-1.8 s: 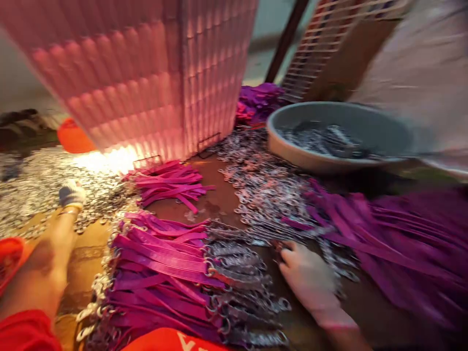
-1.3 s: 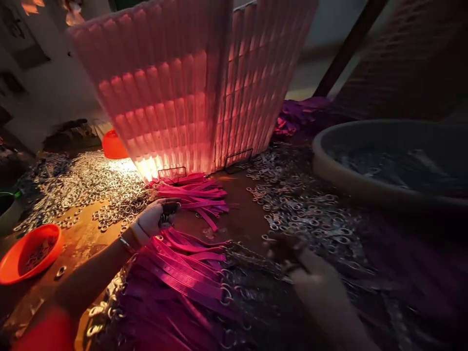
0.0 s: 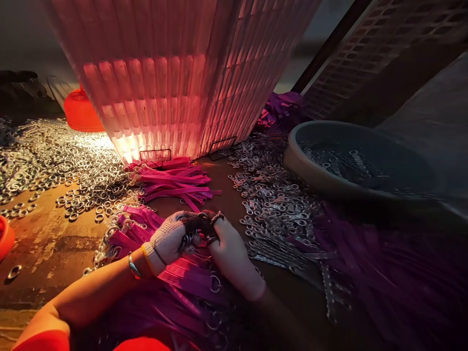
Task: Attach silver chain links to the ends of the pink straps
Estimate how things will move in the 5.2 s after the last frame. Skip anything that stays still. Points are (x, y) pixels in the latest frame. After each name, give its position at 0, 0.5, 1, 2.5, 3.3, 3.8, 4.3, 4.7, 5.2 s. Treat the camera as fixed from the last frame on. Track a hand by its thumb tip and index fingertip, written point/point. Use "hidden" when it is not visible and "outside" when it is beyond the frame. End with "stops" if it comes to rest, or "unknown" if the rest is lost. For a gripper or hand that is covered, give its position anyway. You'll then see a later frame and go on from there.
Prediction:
handful of silver rings: (186, 241) (186, 250) hidden hidden (179, 246) (179, 237) (180, 228) (180, 222) hidden
silver chain link: (203, 232) (212, 235) (220, 236) hidden (232, 298) hidden hidden hidden hidden
pink strap: hidden hidden (183, 185) (169, 207) (169, 209) (171, 208) (179, 218) hidden hidden
left hand: (204, 219)/(204, 222) (205, 231)/(202, 238) (211, 198)/(211, 199) (187, 240)/(192, 242) (196, 233)/(191, 239) (186, 237)/(189, 240) unknown
right hand: (211, 232)/(201, 227) (222, 243)/(212, 244) (230, 242)/(223, 241) (211, 238)/(205, 239) (214, 239)/(206, 237) (203, 239)/(199, 237) (194, 262)/(194, 258) (297, 276)/(290, 262) (281, 267)/(266, 250)

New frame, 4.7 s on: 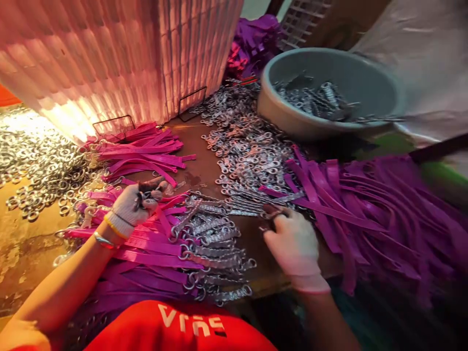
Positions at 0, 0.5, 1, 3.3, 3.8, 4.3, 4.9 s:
handful of silver rings: (145, 200) hidden hidden (119, 215) (124, 219) (130, 223) (135, 255)
silver chain link: hidden (272, 204) hidden (137, 223) hidden hidden (160, 221)
left hand: (155, 189)/(163, 176) (156, 196)/(162, 191) (120, 210)/(123, 207) (116, 191)/(117, 193) unknown
right hand: (262, 221)/(256, 211) (246, 219)/(233, 206) (187, 230)/(174, 229) (136, 216)/(132, 211) unknown

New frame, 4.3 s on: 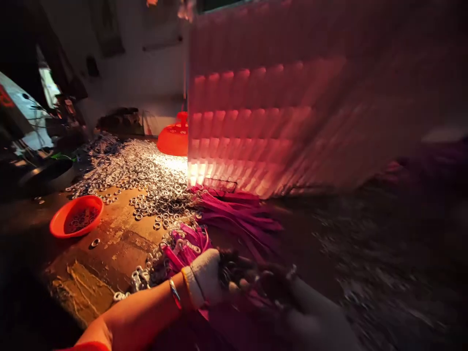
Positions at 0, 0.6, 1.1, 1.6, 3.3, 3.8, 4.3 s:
handful of silver rings: (228, 272) (241, 313) (252, 299) (263, 286) hidden hidden hidden
silver chain link: hidden (279, 300) (283, 306) (301, 319) (306, 323) outside outside
left hand: (239, 257)/(251, 266) (279, 304)/(266, 310) (287, 305)/(273, 313) (291, 272)/(280, 275) unknown

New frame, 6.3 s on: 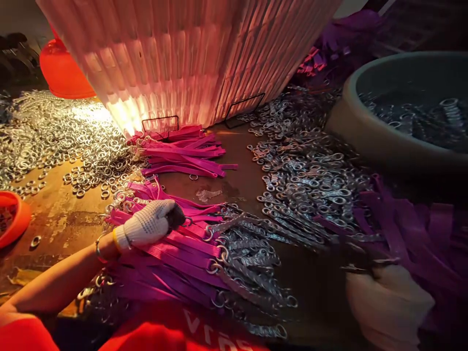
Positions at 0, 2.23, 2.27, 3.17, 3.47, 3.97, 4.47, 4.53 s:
silver chain link: (369, 264) (234, 218) (233, 214) (229, 273) (234, 287) hidden hidden hidden
pink strap: hidden (185, 160) (172, 164) (172, 191) (171, 191) (179, 198) hidden hidden
left hand: (180, 220)/(179, 224) (217, 172)/(216, 175) (216, 178)/(214, 183) (197, 221)/(196, 229) (194, 224)/(195, 234) (126, 194)/(134, 186) (198, 201)/(215, 214) (198, 206)/(213, 216)
right hand: (339, 247)/(332, 246) (243, 230)/(227, 220) (244, 228)/(227, 218) (223, 230)/(212, 225) (213, 234)/(207, 230) (257, 245)/(253, 236) (296, 242)/(286, 241) (303, 243)/(293, 242)

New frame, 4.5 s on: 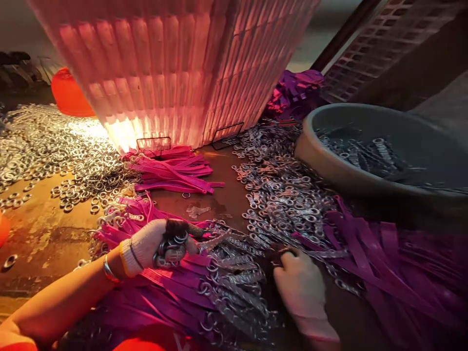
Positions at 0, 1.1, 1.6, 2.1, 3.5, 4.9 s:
handful of silver rings: (172, 250) (164, 269) hidden hidden hidden hidden
silver chain link: hidden (196, 244) (201, 255) (213, 258) (209, 242) hidden
pink strap: hidden hidden hidden (167, 182) (171, 201) (169, 223)
left hand: (189, 223)/(202, 233) (187, 248)/(188, 260) (200, 254)/(196, 259) (211, 197)/(210, 198) (190, 233)/(187, 239) unknown
right hand: (286, 262)/(278, 261) (206, 252)/(183, 229) (211, 261)/(215, 266) (219, 245)/(213, 250) (211, 244)/(204, 241) (252, 264)/(242, 252)

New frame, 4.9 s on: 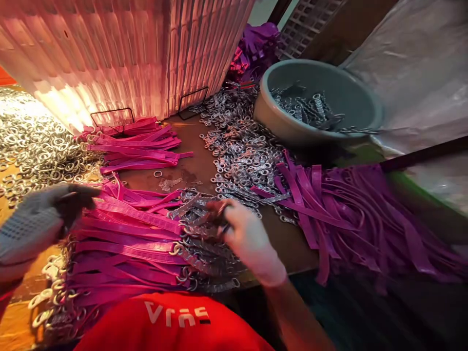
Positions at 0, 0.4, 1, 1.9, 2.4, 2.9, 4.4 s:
handful of silver rings: hidden (142, 231) (151, 249) (141, 233) (135, 226) hidden (145, 231)
silver chain link: hidden (233, 201) (183, 222) (187, 226) (168, 210) (168, 223) hidden
pink strap: hidden hidden hidden (129, 167) (128, 179) (131, 188) hidden
right hand: (216, 221)/(208, 213) (235, 212)/(223, 209) (182, 225)/(173, 216) (195, 217)/(187, 220) (176, 214)/(169, 214) (180, 227)/(171, 226) (243, 216)/(237, 216)

